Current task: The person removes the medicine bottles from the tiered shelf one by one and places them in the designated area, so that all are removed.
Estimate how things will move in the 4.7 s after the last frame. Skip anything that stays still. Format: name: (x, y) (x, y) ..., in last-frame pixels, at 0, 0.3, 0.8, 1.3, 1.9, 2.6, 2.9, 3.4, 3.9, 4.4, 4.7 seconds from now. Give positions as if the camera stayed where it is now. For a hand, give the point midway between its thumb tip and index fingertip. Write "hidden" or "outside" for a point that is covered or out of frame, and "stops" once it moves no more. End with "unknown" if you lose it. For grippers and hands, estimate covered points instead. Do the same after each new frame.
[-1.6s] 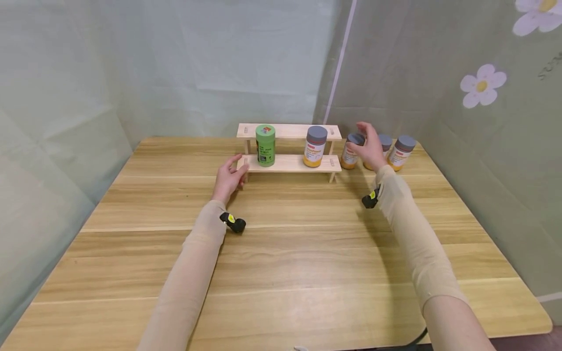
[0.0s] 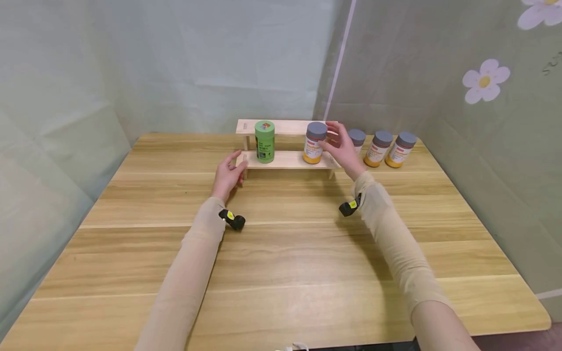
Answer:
gray-capped white and orange medicine bottle: (314, 143) (314, 143) (314, 143) (315, 144) (320, 139) (323, 138) (325, 138) (331, 140) (336, 141) (346, 142) (352, 143)
right hand: (313, 131) (310, 132) (307, 133) (307, 133) (312, 129) (317, 128) (319, 128) (324, 130) (330, 131) (341, 131) (347, 133)

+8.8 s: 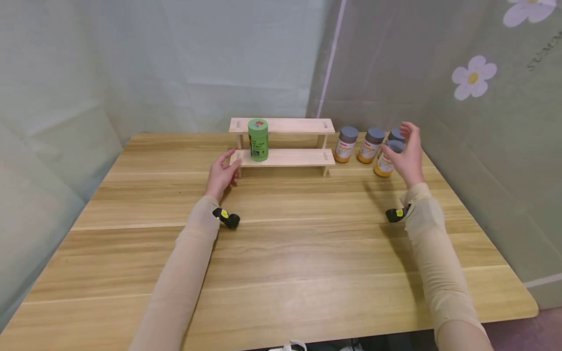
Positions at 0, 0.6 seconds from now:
right hand: (384, 133) (356, 138)

